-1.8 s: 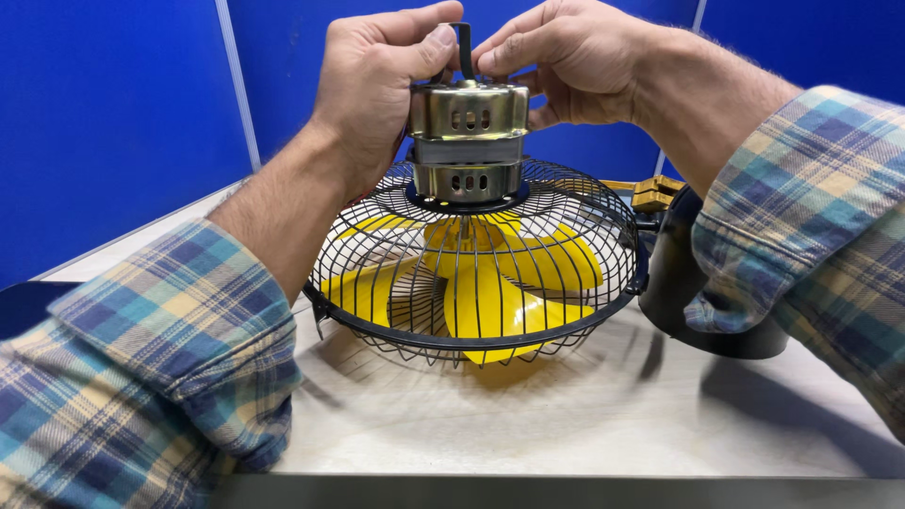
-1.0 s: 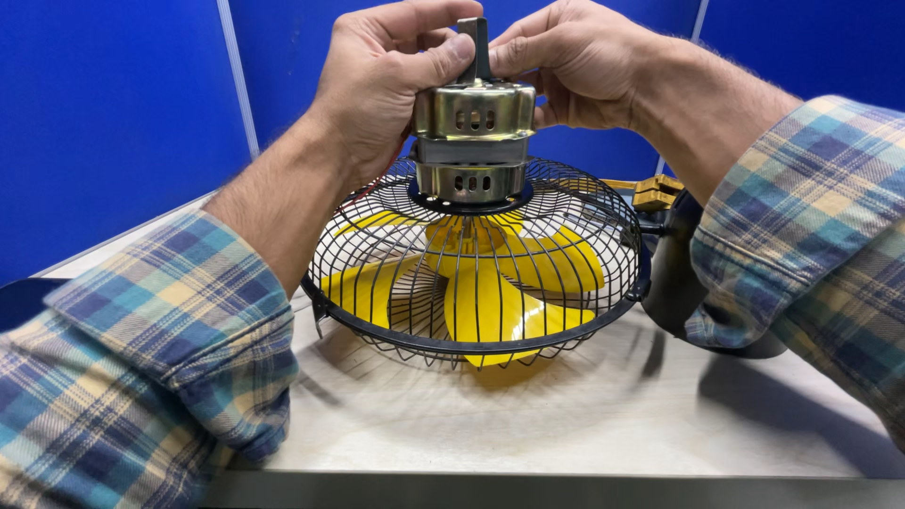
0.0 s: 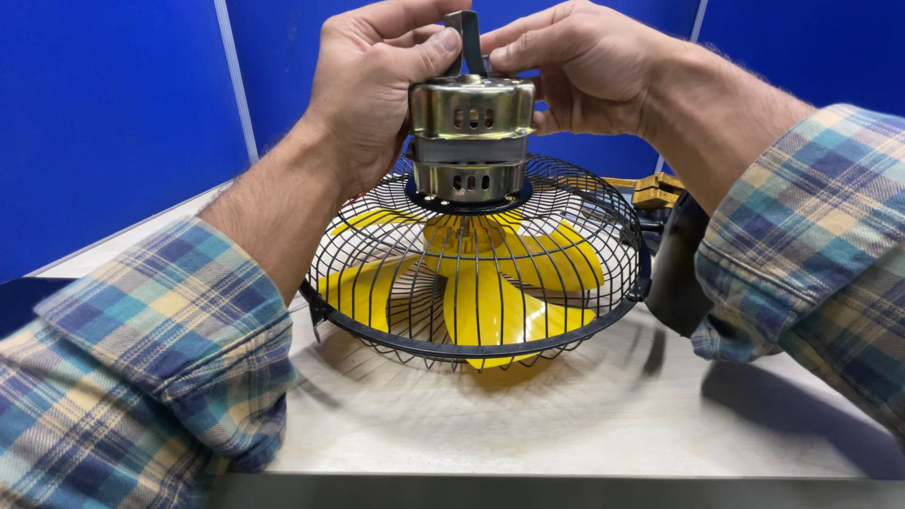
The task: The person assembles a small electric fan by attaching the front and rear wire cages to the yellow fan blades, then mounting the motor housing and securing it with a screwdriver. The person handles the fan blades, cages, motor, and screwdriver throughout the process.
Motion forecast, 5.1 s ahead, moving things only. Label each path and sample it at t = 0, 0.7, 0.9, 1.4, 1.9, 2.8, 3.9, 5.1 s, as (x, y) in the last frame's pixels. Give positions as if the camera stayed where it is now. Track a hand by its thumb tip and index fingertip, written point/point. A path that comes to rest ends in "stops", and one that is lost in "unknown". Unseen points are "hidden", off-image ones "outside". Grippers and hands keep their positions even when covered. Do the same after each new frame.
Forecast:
caged fan with yellow blades and metal motor: (474, 235) (475, 235) (469, 225) (465, 221) (496, 222) (490, 223) (489, 222) (500, 243)
black plastic motor cover: (679, 276) (679, 276) (679, 276) (824, 264) (861, 272) (652, 171) (670, 206) (670, 206)
U-shaped metal bracket: (467, 41) (468, 41) (457, 35) (461, 31) (490, 41) (472, 51) (494, 57) (483, 46)
left hand: (449, 35)/(471, 5) (438, 57)/(471, 35) (443, 59)/(477, 50) (460, 54)/(464, 65) (490, 70)/(505, 67) (484, 77)/(481, 60) (473, 66)/(477, 56) (516, 131)/(476, 24)
right hand: (496, 55)/(473, 65) (497, 46)/(494, 59) outside/(548, 12) (762, 220)/(732, 218) (810, 224)/(779, 182) (660, 127)/(694, 117) (716, 255)/(712, 254) (558, 174)/(504, 99)

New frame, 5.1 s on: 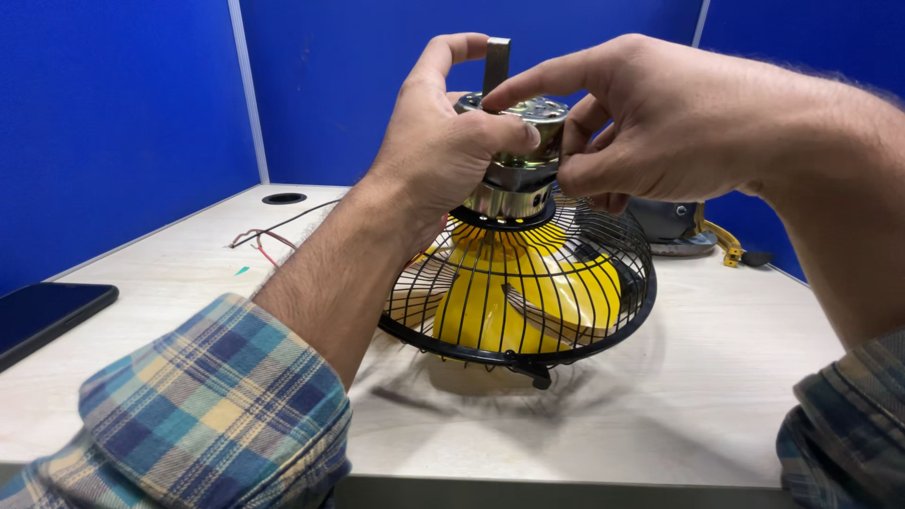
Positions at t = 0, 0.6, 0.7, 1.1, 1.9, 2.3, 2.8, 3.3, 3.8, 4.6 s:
U-shaped metal bracket: (496, 65) (530, 73) (517, 76) (514, 71) (509, 56) (509, 57) (511, 59) (511, 61) (513, 59) (481, 55)
left hand: (526, 143)/(489, 44) (519, 141)/(509, 61) (520, 140)/(512, 61) (504, 89)/(527, 78) (505, 81)/(537, 63) (496, 76)/(531, 50) (495, 79)/(520, 47) (494, 81)/(521, 52) (471, 98)/(479, 47) (483, 94)/(510, 80)
right hand: (562, 184)/(513, 114) (603, 177)/(559, 121) (580, 184)/(538, 120) (568, 190)/(535, 115) (538, 55)/(552, 66) (525, 84)/(536, 82) (523, 92)/(534, 95) (520, 102)/(528, 97) (523, 90)/(528, 101) (517, 107)/(508, 95)

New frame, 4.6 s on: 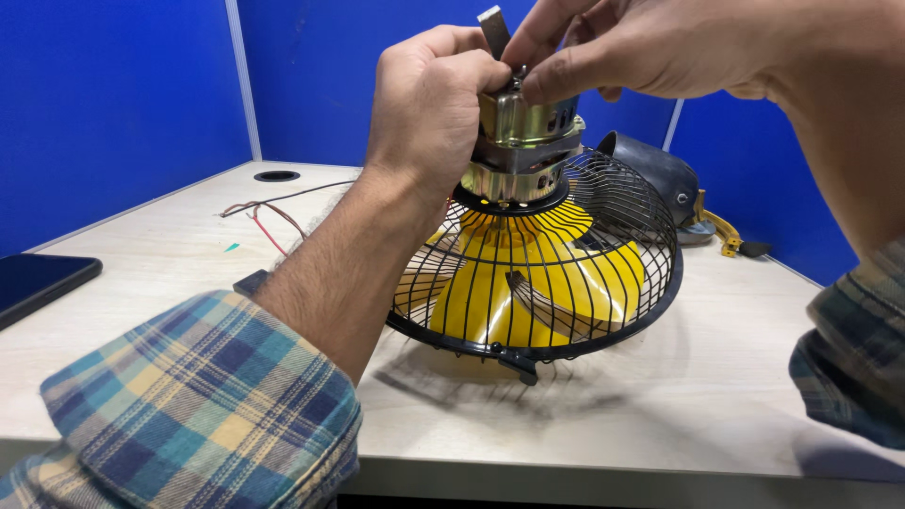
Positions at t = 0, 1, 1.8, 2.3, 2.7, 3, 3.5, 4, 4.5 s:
U-shaped metal bracket: (495, 33) (486, 46) (510, 42) (511, 49) (514, 56) (513, 53) (522, 47) hidden hidden
left hand: (496, 74)/(525, 60) (497, 50)/(505, 63) (509, 48)/(508, 49) (502, 55)/(503, 55) (502, 56)/(503, 56) (515, 60)/(515, 61) (523, 45)/(527, 69) (513, 45)/(496, 61) (506, 63)/(495, 75)
right hand: (531, 90)/(522, 77) (519, 121)/(547, 56) (517, 138)/(534, 76) (518, 143)/(537, 75) (515, 145)/(534, 80) (514, 147)/(531, 82) (526, 151)/(598, 22) (526, 154)/(588, 22) (521, 148)/(571, 51)

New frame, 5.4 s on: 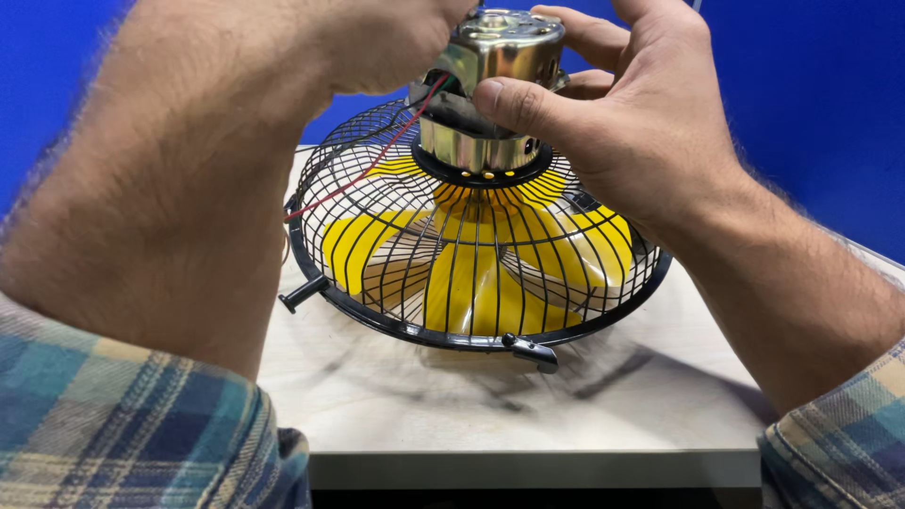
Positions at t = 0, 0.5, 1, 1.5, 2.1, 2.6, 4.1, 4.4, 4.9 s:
caged fan with yellow blades and metal motor: (484, 205) (481, 185) (493, 157) (485, 166) stops
right hand: (493, 98)/outside (501, 43)/outside outside outside outside outside outside outside outside

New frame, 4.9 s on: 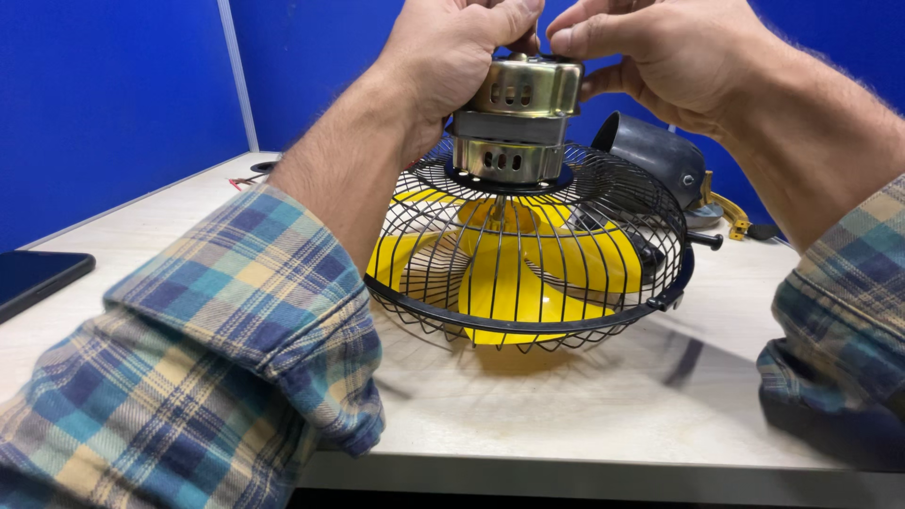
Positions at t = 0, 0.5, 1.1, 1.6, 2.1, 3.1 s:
U-shaped metal bracket: (533, 31) (532, 31) (528, 29) (524, 20) (509, 14) (507, 24)
left hand: outside/(537, 34) (537, 1)/(535, 47) outside/(529, 48) outside/(527, 35) (477, 12)/(484, 30) (479, 19)/(479, 47)
right hand: (564, 39)/(554, 37) (565, 41)/(555, 53) (559, 38)/(552, 51) (561, 35)/(557, 52) (563, 31)/(547, 36) (637, 251)/(655, 249)

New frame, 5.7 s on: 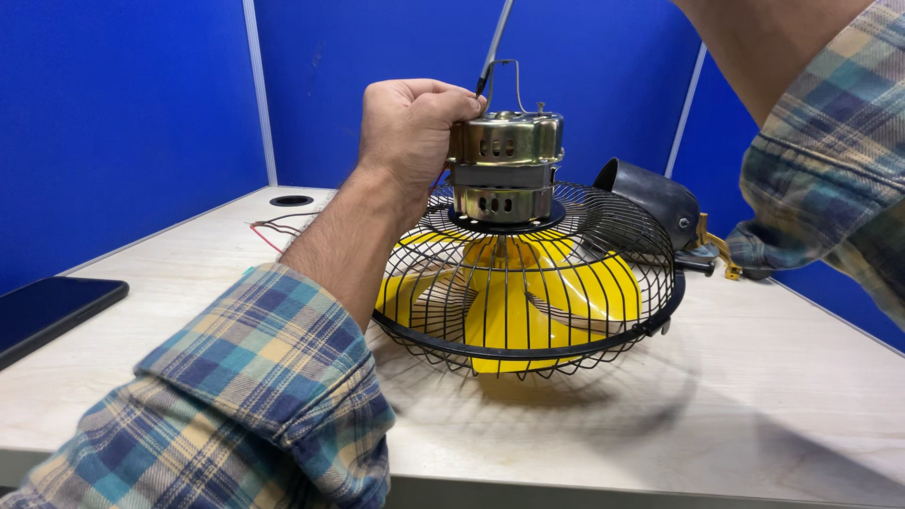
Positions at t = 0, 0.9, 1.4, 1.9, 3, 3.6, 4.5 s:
caged fan with yellow blades and metal motor: (509, 247) (517, 254) (522, 249) (518, 243) (523, 251) (541, 255) (464, 174)
U-shaped metal bracket: (503, 85) (510, 87) (513, 84) (509, 87) (519, 94) (538, 89) (529, 99)
left hand: (475, 103)/(484, 108) (485, 98)/(491, 109) (489, 93)/(496, 99) (486, 90)/(496, 94) (494, 98)/(506, 109) (569, 170)/(542, 119) (532, 171)/(516, 75)

